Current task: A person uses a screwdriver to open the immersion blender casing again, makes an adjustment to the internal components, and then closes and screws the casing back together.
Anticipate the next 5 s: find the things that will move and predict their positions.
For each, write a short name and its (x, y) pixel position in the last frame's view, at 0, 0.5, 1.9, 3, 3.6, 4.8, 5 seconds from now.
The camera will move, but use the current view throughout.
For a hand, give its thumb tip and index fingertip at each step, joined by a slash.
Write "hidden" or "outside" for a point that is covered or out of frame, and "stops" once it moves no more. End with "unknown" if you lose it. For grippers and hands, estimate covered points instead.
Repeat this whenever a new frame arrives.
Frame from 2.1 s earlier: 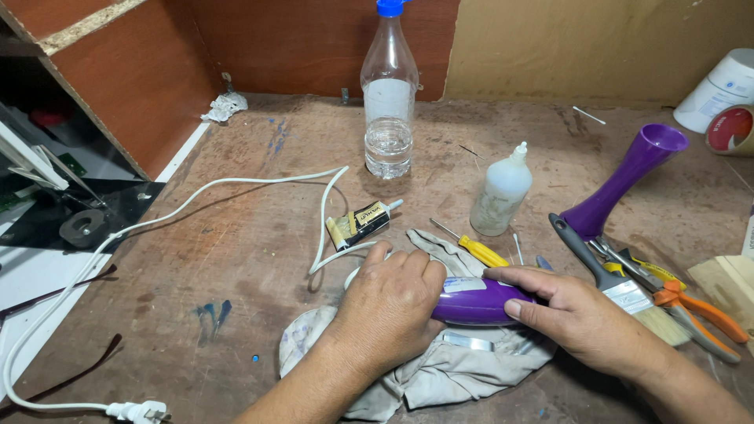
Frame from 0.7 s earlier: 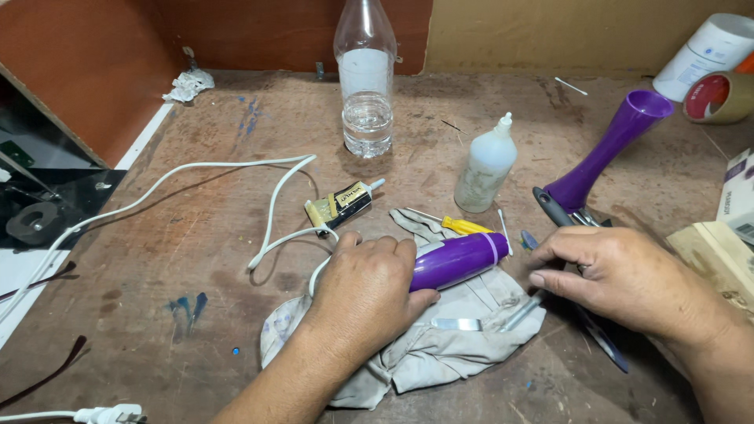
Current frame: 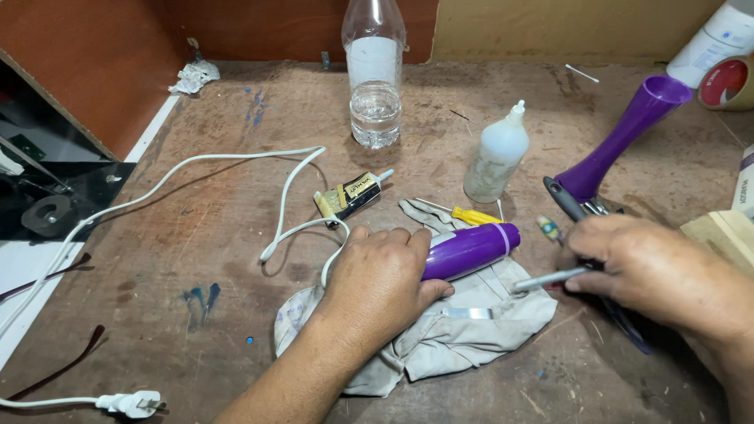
silver craft knife: (551, 278) (536, 245) (491, 265) (484, 263) stops
left hand: (451, 294)/(418, 256) (495, 316)/(484, 260) (459, 289)/(439, 241) stops
right hand: (569, 289)/(563, 275) (526, 265)/(515, 256) (487, 274)/(499, 287) (484, 267)/(486, 270) (481, 274)/(482, 275) (483, 268)/(484, 272) (483, 267)/(485, 273)

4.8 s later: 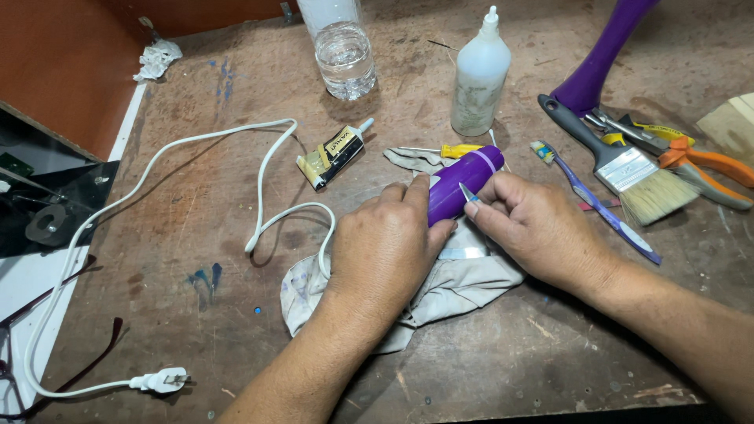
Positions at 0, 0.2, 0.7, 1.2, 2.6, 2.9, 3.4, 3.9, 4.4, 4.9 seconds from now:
silver craft knife: (472, 198) (472, 199) (470, 199) (467, 203) (467, 201) (458, 205) (472, 191) (484, 189) (487, 160) (489, 177)
left hand: (450, 229)/(421, 180) (451, 231)/(420, 180) (443, 237)/(420, 179) (443, 236)/(419, 180) (447, 233)/(416, 193) (447, 234)/(417, 193) (448, 235)/(416, 194) (445, 242)/(414, 177) (427, 221)/(415, 184) (425, 218)/(417, 184)
right hand: (475, 205)/(476, 209) (474, 204)/(478, 209) (473, 206)/(476, 212) (470, 213)/(474, 218) (465, 208)/(483, 230) (455, 217)/(475, 233) (467, 198)/(484, 218) (453, 203)/(456, 161) (463, 169)/(465, 150) (462, 216)/(455, 144)

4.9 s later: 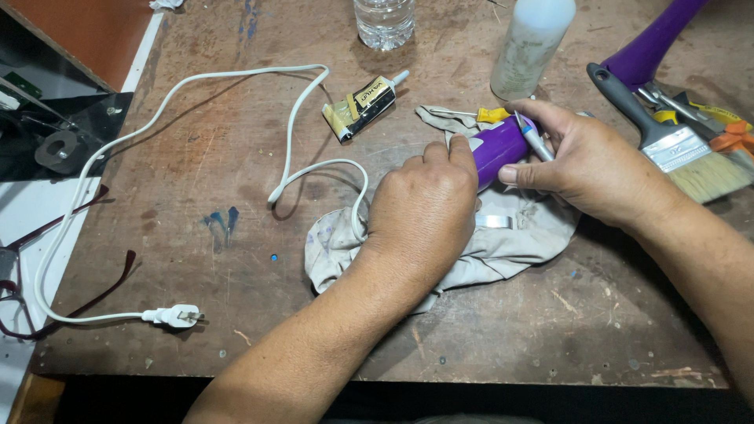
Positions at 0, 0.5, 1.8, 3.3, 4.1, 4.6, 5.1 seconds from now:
purple immersion blender body: (487, 157) (472, 165) (488, 154) stops
silver craft knife: (535, 140) (545, 127) (517, 156) (511, 167) (506, 174) (499, 176) (501, 179)
left hand: (459, 179)/(456, 141) (448, 211)/(440, 166) (482, 200)/(453, 162) (483, 193)/(448, 165) (484, 193)/(449, 167) (474, 192)/(447, 165) (467, 195)/(450, 165)
right hand: (500, 179)/(500, 102) (516, 132)/(498, 108) (522, 164)/(529, 201) (510, 179)/(522, 197) (503, 186)/(502, 192) (501, 189)/(501, 194) (504, 192)/(505, 201)

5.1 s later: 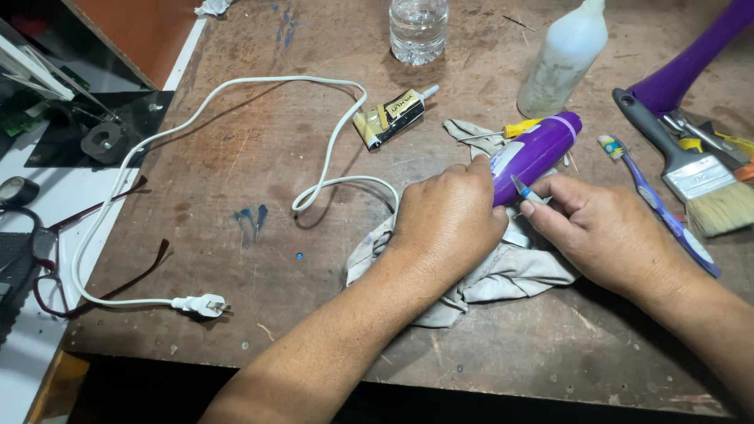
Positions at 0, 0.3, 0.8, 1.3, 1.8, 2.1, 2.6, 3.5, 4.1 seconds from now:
purple immersion blender body: (514, 168) (515, 168) (514, 170) (514, 173) (518, 177) (517, 178) (520, 179) (505, 178) (499, 195)
silver craft knife: (530, 196) (520, 208) (573, 156) (571, 212) (571, 212) (571, 212) (571, 212) (571, 212) hidden
left hand: (493, 209)/(478, 179) (497, 208)/(478, 176) (504, 211)/(479, 180) (486, 216)/(481, 175) (486, 218)/(496, 160) (486, 220)/(493, 162) (495, 176)/(501, 159) (495, 226)/(489, 144) (538, 230)/(541, 170)
right hand: (529, 208)/(530, 217) (519, 223)/(517, 222) (566, 170)/(566, 184) (554, 200)/(559, 181) (565, 164)/(559, 128) (605, 130)/(598, 113) (606, 141)/(577, 128) (593, 188)/(581, 136) (557, 236)/(577, 171)

